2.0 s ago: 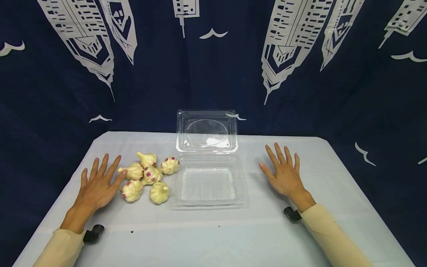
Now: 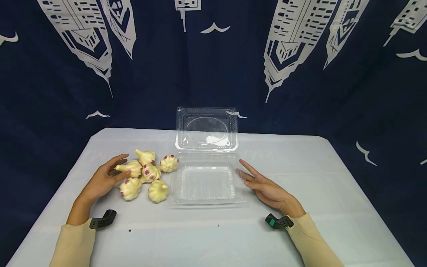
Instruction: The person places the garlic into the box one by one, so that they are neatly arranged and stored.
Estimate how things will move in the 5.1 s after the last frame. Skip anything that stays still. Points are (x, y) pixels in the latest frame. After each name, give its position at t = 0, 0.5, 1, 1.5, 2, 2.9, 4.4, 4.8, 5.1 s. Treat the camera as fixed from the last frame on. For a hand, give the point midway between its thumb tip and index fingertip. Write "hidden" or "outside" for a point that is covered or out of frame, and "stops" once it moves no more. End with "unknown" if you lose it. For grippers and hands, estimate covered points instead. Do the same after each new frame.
white garlic bulb with purple spots: (133, 168) (133, 168) (129, 168) (131, 163) (141, 158) (168, 155) (218, 161) (223, 165) (226, 168)
left hand: (134, 164) (136, 165) (131, 163) (134, 159) (144, 154) (175, 150) (225, 158) (230, 162) (233, 164)

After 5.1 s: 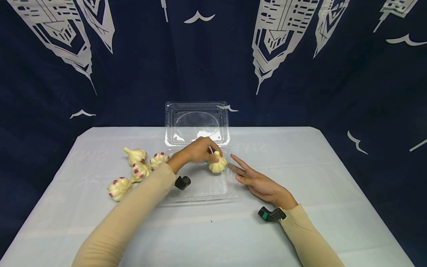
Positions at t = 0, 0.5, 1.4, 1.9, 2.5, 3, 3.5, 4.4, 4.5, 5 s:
left hand: (224, 159) (222, 155) (217, 149) (207, 147) (182, 145) (154, 144) (139, 147) (139, 153) stops

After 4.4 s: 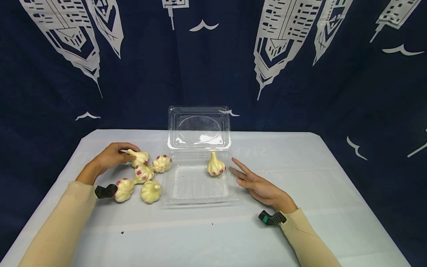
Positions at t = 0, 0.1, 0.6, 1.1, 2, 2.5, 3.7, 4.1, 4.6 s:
white garlic bulb with purple spots: (140, 158) (140, 158) (141, 158) (140, 156) (146, 148) (156, 145) (185, 158) (193, 164) (201, 167)
left hand: (142, 154) (142, 155) (143, 155) (142, 152) (149, 142) (159, 140) (190, 151) (200, 157) (209, 160)

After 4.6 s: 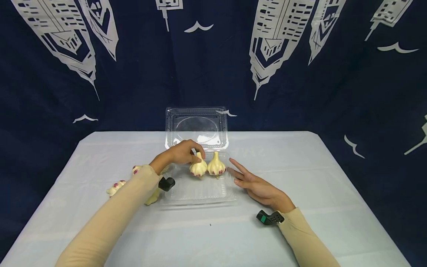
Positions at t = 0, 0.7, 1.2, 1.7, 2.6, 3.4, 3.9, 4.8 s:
left hand: (206, 161) (205, 156) (203, 156) (204, 154) (187, 152) (160, 161) (136, 178) (122, 187)

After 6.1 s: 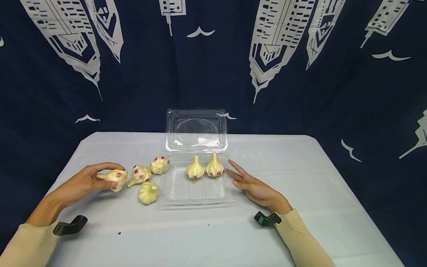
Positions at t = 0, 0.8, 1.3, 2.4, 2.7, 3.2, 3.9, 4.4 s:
white garlic bulb with purple spots: (116, 179) (134, 169) (148, 164) (170, 161) (174, 162) (178, 166) stops
left hand: (125, 177) (144, 167) (156, 163) (178, 156) (182, 156) (184, 157) (184, 157) (181, 157)

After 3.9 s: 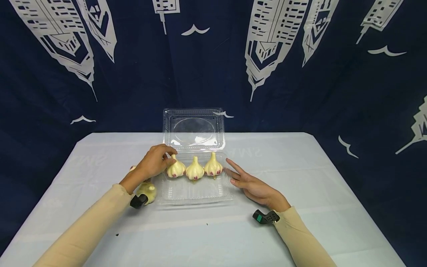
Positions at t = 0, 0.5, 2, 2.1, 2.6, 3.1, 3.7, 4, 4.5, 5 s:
white garlic bulb with purple spots: (133, 168) (133, 168) (133, 168) (133, 168) (134, 176) (135, 177) (128, 175) (126, 172) (136, 169) (153, 168)
left hand: (181, 157) (178, 156) (137, 169) (137, 169) (141, 173) (143, 173) (138, 168) (137, 164) (148, 159) (165, 159)

